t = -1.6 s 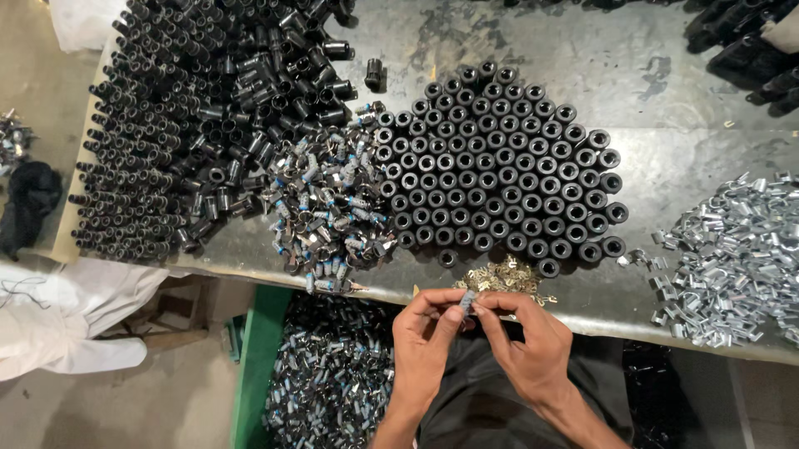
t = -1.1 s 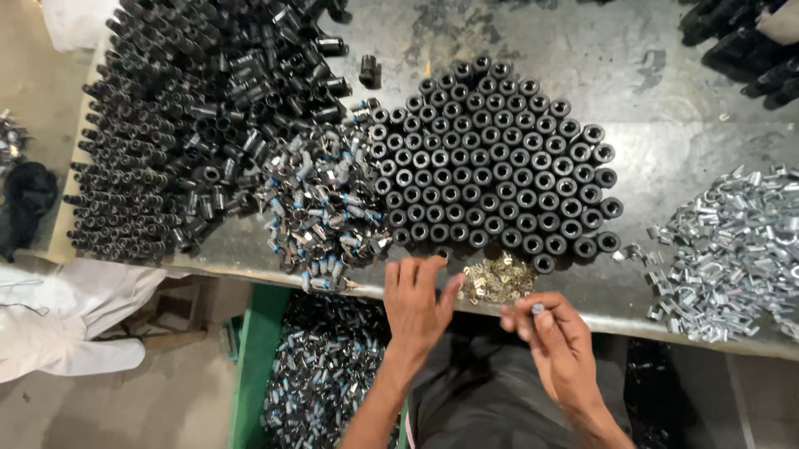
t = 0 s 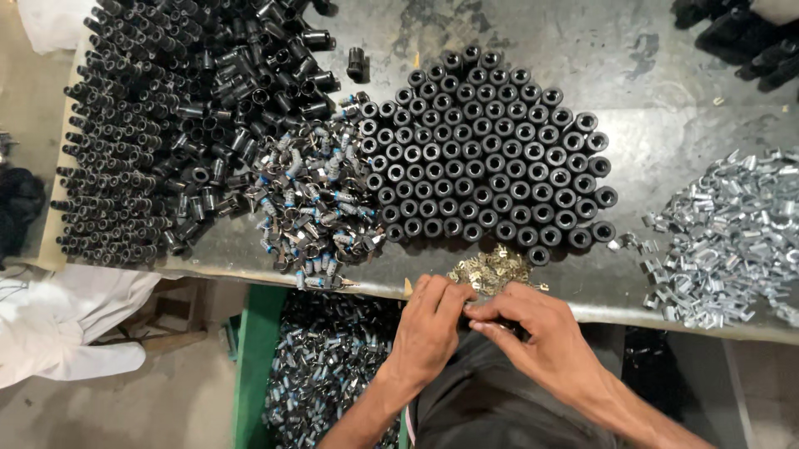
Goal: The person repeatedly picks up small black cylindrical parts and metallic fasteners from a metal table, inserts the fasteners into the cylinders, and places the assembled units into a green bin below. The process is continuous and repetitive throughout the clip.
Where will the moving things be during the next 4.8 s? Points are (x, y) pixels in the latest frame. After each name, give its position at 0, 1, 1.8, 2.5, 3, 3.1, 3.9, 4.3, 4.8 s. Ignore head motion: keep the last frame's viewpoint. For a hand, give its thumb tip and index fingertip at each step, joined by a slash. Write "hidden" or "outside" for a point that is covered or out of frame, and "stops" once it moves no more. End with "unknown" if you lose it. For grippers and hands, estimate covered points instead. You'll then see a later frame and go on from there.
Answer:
black cylindrical cap: (472, 232) (472, 232) (472, 232) (472, 232) (472, 232) (472, 232) (470, 284) (470, 304) (507, 313)
grey and blue insert: hidden hidden (413, 296) (435, 296) (455, 299) (457, 299) (499, 284) (472, 301) hidden
left hand: (458, 310)/(469, 294) (347, 265)/(352, 240) (414, 306)/(418, 295) (430, 308)/(438, 295) (447, 308)/(455, 300) (451, 309)/(457, 300) (472, 290)/(469, 269) (455, 301)/(469, 281) (490, 338)/(489, 308)
right hand: (483, 331)/(483, 315) (556, 385)/(542, 357) (457, 304)/(462, 295) (462, 298)/(462, 288) (470, 304)/(473, 294) (473, 306)/(476, 295) (512, 300)/(498, 277) (483, 321)/(480, 305) (504, 342)/(512, 320)

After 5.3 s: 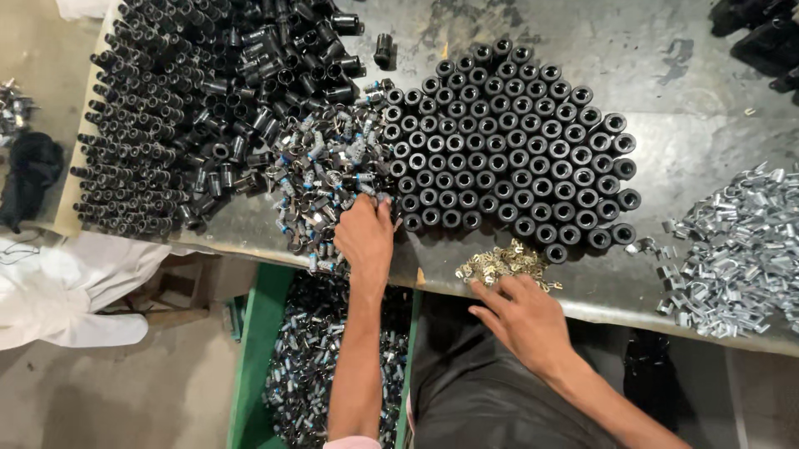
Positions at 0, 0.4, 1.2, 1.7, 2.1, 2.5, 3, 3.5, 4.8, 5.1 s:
black cylindrical cap: (412, 221) (412, 221) (412, 221) (452, 280) (462, 301) (497, 313) hidden hidden hidden hidden
black cylindrical cap: (472, 220) (472, 220) (472, 220) (472, 220) (472, 220) (472, 220) (472, 220) (472, 220) (472, 220) (484, 284)
grey and blue insert: hidden (381, 253) (494, 311) (476, 287) (464, 299) hidden hidden hidden hidden hidden
grey and blue insert: hidden hidden hidden hidden hidden hidden hidden (403, 250) (539, 294) (500, 287)
left hand: (387, 202)/(373, 210) (376, 253)/(393, 247) (473, 293)/(475, 297) (454, 291)/(452, 267) (457, 307)/(470, 285) (471, 336)/(482, 296) (385, 207)/(373, 219) (406, 253)/(395, 244) (486, 243)/(474, 243) (483, 291)/(490, 266)
right hand: (478, 317)/(474, 290) (484, 299)/(488, 291) (504, 304)/(488, 300) (488, 300)/(472, 279) (481, 316)/(477, 298) (490, 326)/(500, 309) (479, 329)/(472, 305) (478, 308)/(475, 297) (530, 294)/(519, 285) (508, 298)/(502, 278)

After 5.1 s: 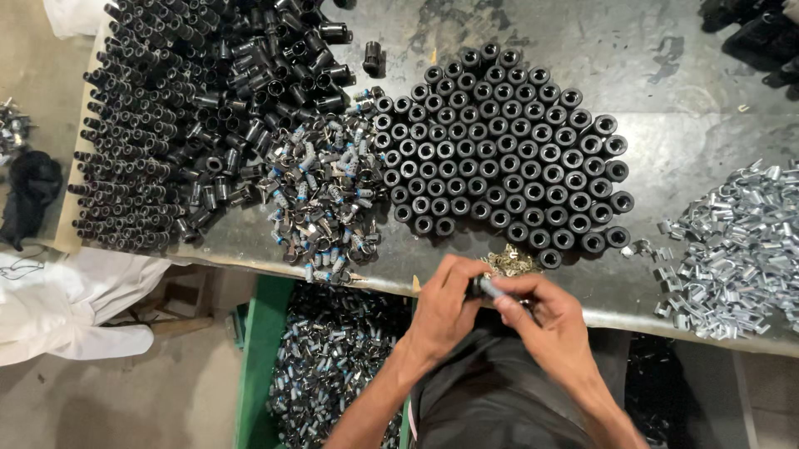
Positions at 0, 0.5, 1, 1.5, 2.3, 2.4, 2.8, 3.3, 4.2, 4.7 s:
black cylindrical cap: (476, 287) (489, 320) hidden hidden hidden hidden hidden hidden hidden hidden
black cylindrical cap: (444, 226) (444, 226) (466, 257) (492, 296) (521, 297) (523, 297) (489, 275) (482, 285) (480, 308) (480, 315)
small silver metal clips: hidden hidden hidden (650, 245) (706, 256) (684, 259) (596, 300) (509, 289) (500, 302) hidden
left hand: (476, 294)/(481, 269) (469, 327)/(484, 299) (452, 241)/(443, 231) (504, 308)/(494, 280) (529, 303)/(521, 279) (531, 302)/(524, 278) (498, 289)/(492, 262) (478, 299)/(482, 272) (472, 324)/(496, 295) (480, 329)/(502, 302)
right hand: (499, 300)/(494, 280) (492, 332)/(489, 315) (649, 316)/(650, 294) (642, 248)/(662, 230) (677, 238)/(674, 231) (656, 258)/(655, 250) (598, 292)/(596, 277) (507, 303)/(506, 287) (497, 322)/(495, 308) (502, 324)/(501, 314)

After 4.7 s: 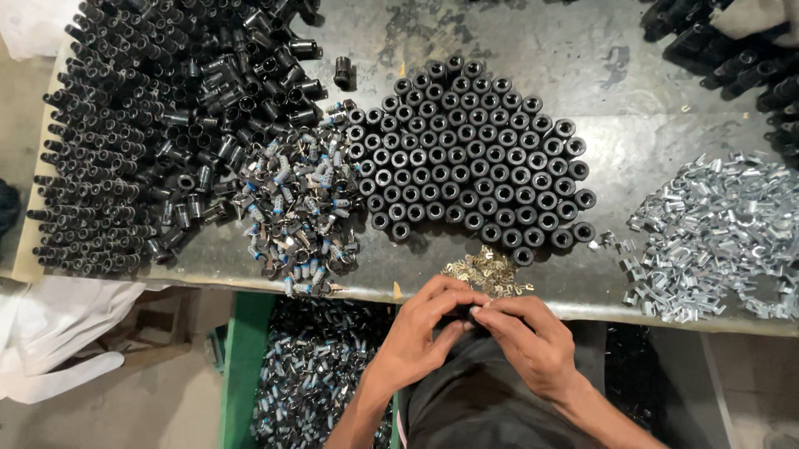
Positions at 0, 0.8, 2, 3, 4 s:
black cylindrical cap: (463, 314) (464, 320) (442, 243) (442, 243) (445, 284)
grey and blue insert: hidden hidden hidden (407, 286) (496, 286)
left hand: (464, 328)/(483, 300) (467, 332)/(484, 302) (431, 263)/(417, 241) (399, 284)/(407, 273) (462, 284)/(449, 265)
right hand: (485, 322)/(483, 312) (487, 330)/(480, 314) (476, 322)/(475, 297) (464, 303)/(468, 294) (507, 300)/(486, 283)

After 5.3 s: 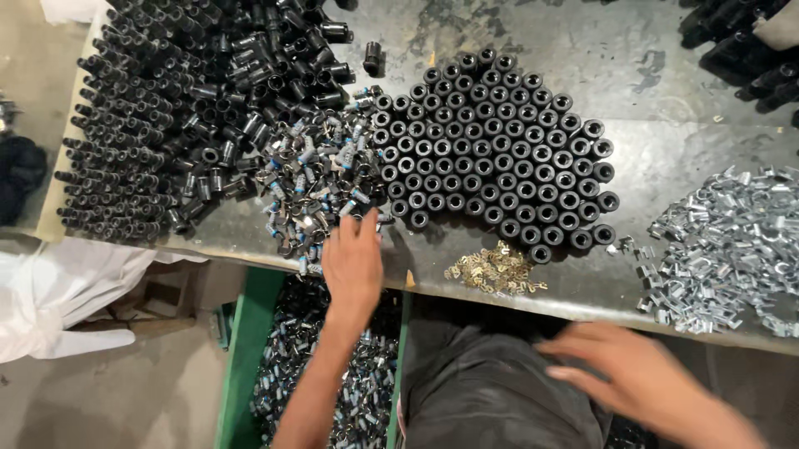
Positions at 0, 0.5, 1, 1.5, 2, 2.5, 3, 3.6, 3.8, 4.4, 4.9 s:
black cylindrical cap: (418, 220) (418, 220) (418, 220) (418, 220) (434, 259) (478, 297) (509, 311) hidden hidden hidden hidden
grey and blue insert: hidden (388, 229) (436, 279) (469, 284) (490, 280) hidden hidden hidden hidden hidden hidden
grey and blue insert: hidden hidden hidden hidden hidden hidden hidden hidden hidden (358, 220) (471, 272)
left hand: (386, 245)/(384, 229) (382, 241)/(381, 225) (426, 281)/(431, 275) (459, 293)/(463, 287) (447, 258)/(434, 242) (467, 288)/(478, 268) (489, 313)/(505, 288) (360, 221)/(339, 209) (353, 206)/(339, 201) (362, 219)/(364, 218) (458, 266)/(470, 271)
right hand: (558, 373)/(545, 342) (446, 301)/(443, 288) (468, 287)/(470, 279) (474, 290)/(473, 282) (491, 289)/(477, 276) (483, 300)/(488, 286) (515, 316)/(517, 294) (562, 378)/(549, 346) (449, 310)/(449, 285) (481, 302)/(478, 292) (487, 275)/(498, 266)

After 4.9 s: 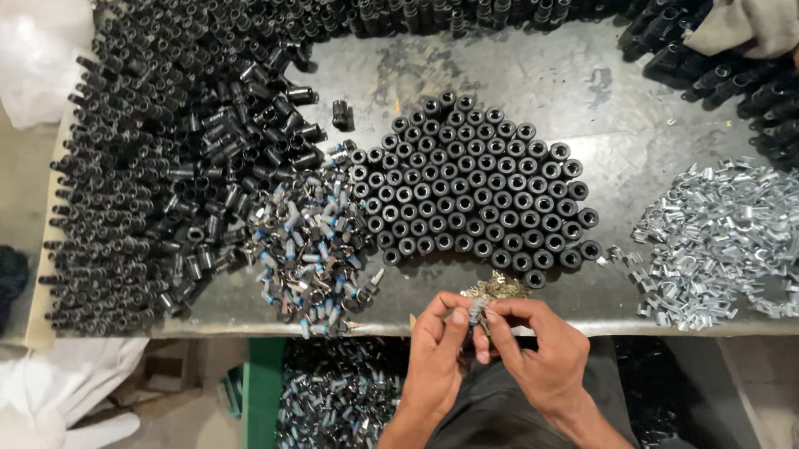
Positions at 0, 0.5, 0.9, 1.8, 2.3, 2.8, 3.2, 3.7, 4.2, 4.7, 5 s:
black cylindrical cap: (536, 278) (536, 278) (551, 303) (530, 346) hidden hidden hidden hidden hidden hidden hidden
grey and blue insert: (476, 312) (582, 346) (580, 312) hidden hidden hidden hidden hidden hidden hidden hidden
grey and blue insert: hidden hidden hidden hidden hidden hidden (362, 304) (444, 324) (456, 324) (469, 324) (471, 323)
left hand: (462, 308)/(474, 310) (557, 331)/(555, 333) (552, 304)/(543, 294) (511, 359)/(529, 324) (361, 292)/(344, 302) (381, 293)/(375, 285) (372, 300)/(363, 295) (441, 327)/(447, 308) (463, 326)/(462, 303) (468, 331)/(464, 316) (469, 325)/(474, 316)
right hand: (492, 312)/(500, 303) (587, 344)/(566, 337) (594, 317)/(569, 305) (540, 348)/(537, 336) (641, 384)/(625, 355) (457, 339)/(450, 311) (455, 327)/(467, 320) (482, 317)/(468, 305) (524, 322)/(516, 303) (498, 340)/(492, 327) (505, 328)/(505, 318)

